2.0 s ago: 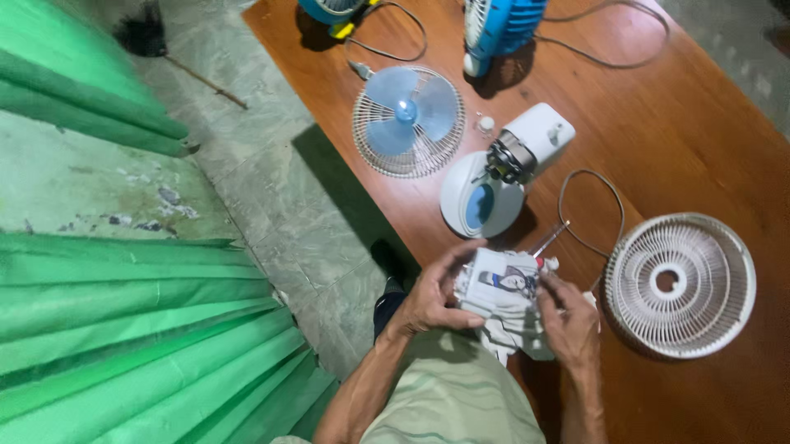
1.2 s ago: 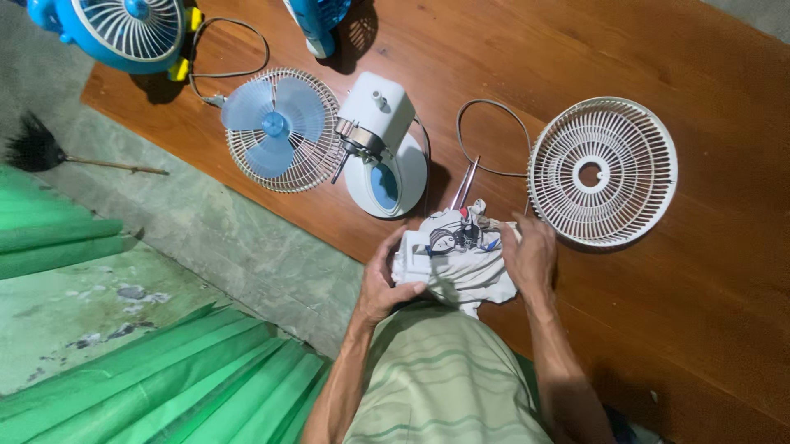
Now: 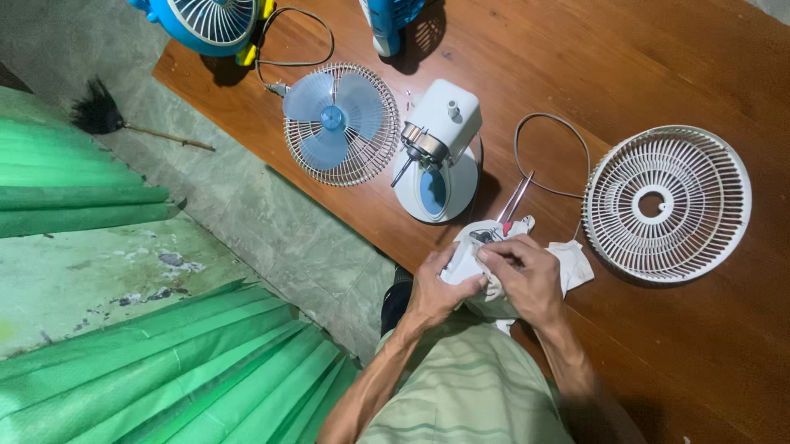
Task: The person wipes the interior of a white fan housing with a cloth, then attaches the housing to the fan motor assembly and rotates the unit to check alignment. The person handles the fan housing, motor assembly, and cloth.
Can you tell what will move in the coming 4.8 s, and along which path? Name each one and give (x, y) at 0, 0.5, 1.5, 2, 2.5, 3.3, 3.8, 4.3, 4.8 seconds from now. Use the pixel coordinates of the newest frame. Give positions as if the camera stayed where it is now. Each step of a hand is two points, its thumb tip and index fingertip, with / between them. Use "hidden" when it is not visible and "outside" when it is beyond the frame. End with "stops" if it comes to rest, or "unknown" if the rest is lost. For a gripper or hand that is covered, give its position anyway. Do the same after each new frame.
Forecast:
white plastic fan housing cover: (462, 264) (456, 265) (453, 277) (458, 293) (457, 296) (451, 294) (458, 287) (455, 288) (458, 294)
white printed cloth: (509, 261) (516, 268) (511, 283) (525, 272) (522, 270) (514, 271) (526, 270) (525, 266) (504, 277)
left hand: (482, 284)/(458, 244) (480, 288)/(457, 250) (464, 307)/(455, 252) (471, 321)/(457, 257) (470, 328)/(458, 264) (456, 326)/(454, 257) (461, 322)/(460, 252) (466, 320)/(475, 262) (464, 322)/(476, 256)
right hand: (485, 256)/(485, 248) (473, 257)/(474, 250) (519, 267)/(512, 262) (483, 282)/(475, 267) (475, 294)/(474, 288) (492, 300)/(484, 284) (473, 309)/(464, 291) (470, 316)/(455, 297) (507, 293)/(495, 272)

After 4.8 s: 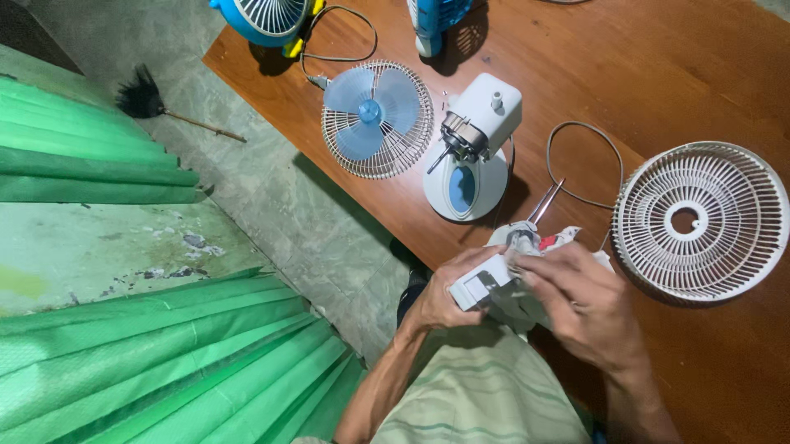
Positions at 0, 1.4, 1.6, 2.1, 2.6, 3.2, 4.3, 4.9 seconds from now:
white plastic fan housing cover: (479, 282) (466, 278) (473, 271) (484, 266) (483, 270) (485, 270) (480, 270) (487, 242)
white printed cloth: (531, 265) (546, 259) (546, 255) (542, 272) (539, 270) (539, 262) (545, 264) (551, 269)
left hand: (482, 312)/(501, 247) (462, 257)/(475, 251) (466, 248)/(485, 244) (448, 231)/(498, 234) (451, 232)/(503, 236) (471, 239)/(503, 252) (475, 239)/(499, 259) (466, 240)/(494, 228)
right hand: (532, 281)/(523, 259) (496, 271)/(490, 248) (508, 263)/(508, 241) (557, 249)/(552, 239) (555, 259)/(548, 253) (502, 258)/(520, 245) (505, 286)/(494, 272) (481, 278)/(484, 258)

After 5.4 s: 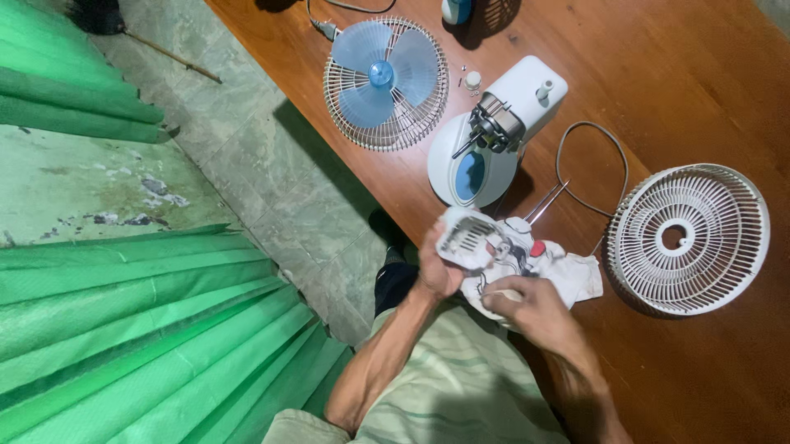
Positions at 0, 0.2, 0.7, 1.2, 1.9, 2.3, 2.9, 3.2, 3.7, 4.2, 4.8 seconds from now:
white plastic fan housing cover: (468, 239) (464, 242) (479, 243) (488, 245) (488, 243) (468, 239) (477, 241) (484, 242) (468, 242) (478, 243) (485, 241)
white printed cloth: (536, 266) (527, 273) (544, 265) (545, 268) (546, 269) (520, 280) (544, 264) (545, 275) stops
left hand: (437, 222)/(477, 212) (424, 222)/(474, 212) (443, 228)/(486, 216) (466, 234)/(496, 222) (466, 228)/(494, 218) (424, 223)/(481, 211) (437, 224)/(485, 212) (452, 230)/(487, 216) (423, 222)/(474, 212) (442, 223)/(474, 217) (458, 223)/(488, 226)
right hand: (489, 302)/(487, 300) (526, 276)/(519, 267) (498, 273)/(506, 248) (489, 276)/(484, 256) (494, 277)/(489, 262) (539, 275)/(538, 261) (505, 270)/(508, 251) (483, 277)/(480, 253) (494, 277)/(486, 261) (489, 279)/(479, 269) (479, 282)/(468, 259)

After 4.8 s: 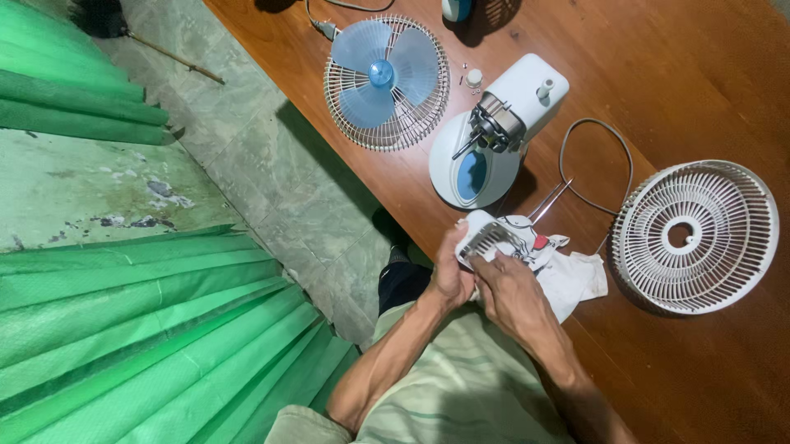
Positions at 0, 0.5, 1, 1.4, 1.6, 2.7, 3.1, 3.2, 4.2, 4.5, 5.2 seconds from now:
white plastic fan housing cover: (489, 241) (498, 244) (489, 244) (489, 243) (484, 250) (476, 245) (498, 252) (499, 256) (502, 248) (492, 252) (496, 244)
left hand: (461, 223)/(492, 225) (480, 227)/(509, 230) (457, 213)/(504, 221) (465, 220)/(501, 226) (460, 222)/(493, 224) (449, 222)/(498, 224) (453, 233)/(504, 219) (453, 240)/(502, 220) (476, 237)/(513, 226) (459, 232)/(500, 224) (464, 228)/(502, 219)
right hand: (483, 282)/(472, 259) (483, 282)/(480, 276) (542, 266)/(540, 245) (495, 266)/(490, 247) (495, 281)/(483, 274) (523, 274)/(522, 252) (547, 256)/(553, 239) (543, 257)/(550, 238) (488, 285)/(487, 272) (496, 295)/(487, 283) (478, 266)/(481, 258)

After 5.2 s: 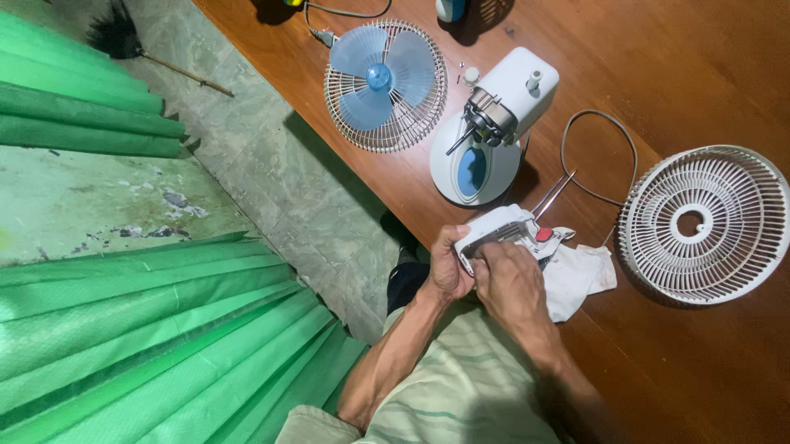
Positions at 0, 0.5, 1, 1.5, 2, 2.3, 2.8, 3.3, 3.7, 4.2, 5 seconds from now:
white plastic fan housing cover: (495, 238) (490, 233) (489, 235) (486, 228) (469, 223) (452, 220) (482, 233) (461, 233) (477, 247) (475, 249) (461, 229)
white printed cloth: (563, 266) (562, 266) (559, 269) (559, 267) (553, 269) (539, 261) (555, 274) (527, 272) (549, 273) stops
left hand: (462, 224)/(501, 213) (456, 223)/(499, 215) (458, 222)/(496, 213) (451, 216)/(491, 204) (429, 215)/(475, 194) (409, 208)/(461, 188) (445, 229)/(489, 222) (432, 216)/(477, 207) (438, 225)/(487, 220) (438, 224)/(491, 219) (422, 209)/(445, 207)
right hand: (478, 261)/(480, 252) (479, 272)/(470, 249) (475, 274)/(473, 261) (476, 275)/(467, 251) (474, 281)/(469, 260) (508, 280)/(520, 236) (459, 283)/(462, 260) (539, 268)/(560, 225) (470, 304)/(529, 213) (466, 293)/(525, 223) (448, 266)/(513, 209)

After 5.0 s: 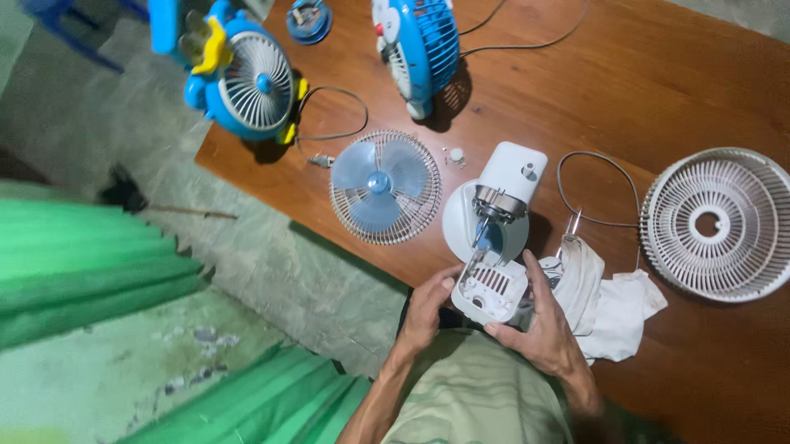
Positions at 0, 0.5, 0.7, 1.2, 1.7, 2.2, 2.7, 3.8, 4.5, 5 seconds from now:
white plastic fan housing cover: (489, 289) (457, 280) (459, 271) (466, 254) (474, 240) (477, 231) (479, 224) (490, 223) stops
white fan motor assembly with base: (499, 205) (499, 205) (499, 205) (499, 205) (499, 205) (499, 205) (482, 197) (493, 197) stops
left hand: (447, 281)/(466, 269) (425, 292)/(438, 253) (424, 283)/(438, 246) (432, 267)/(443, 226) (449, 249)/(453, 205) (452, 243)/(455, 198) (452, 238)/(451, 194) (462, 235)/(462, 203) (460, 238)/(464, 210) (461, 234)/(464, 203)
right hand: (491, 330)/(530, 256) (453, 325)/(504, 261) (451, 313)/(507, 249) (468, 286)/(513, 238) (503, 252)/(505, 243) (510, 240)/(510, 229) (510, 237)/(503, 228) (498, 251)/(522, 225) stops

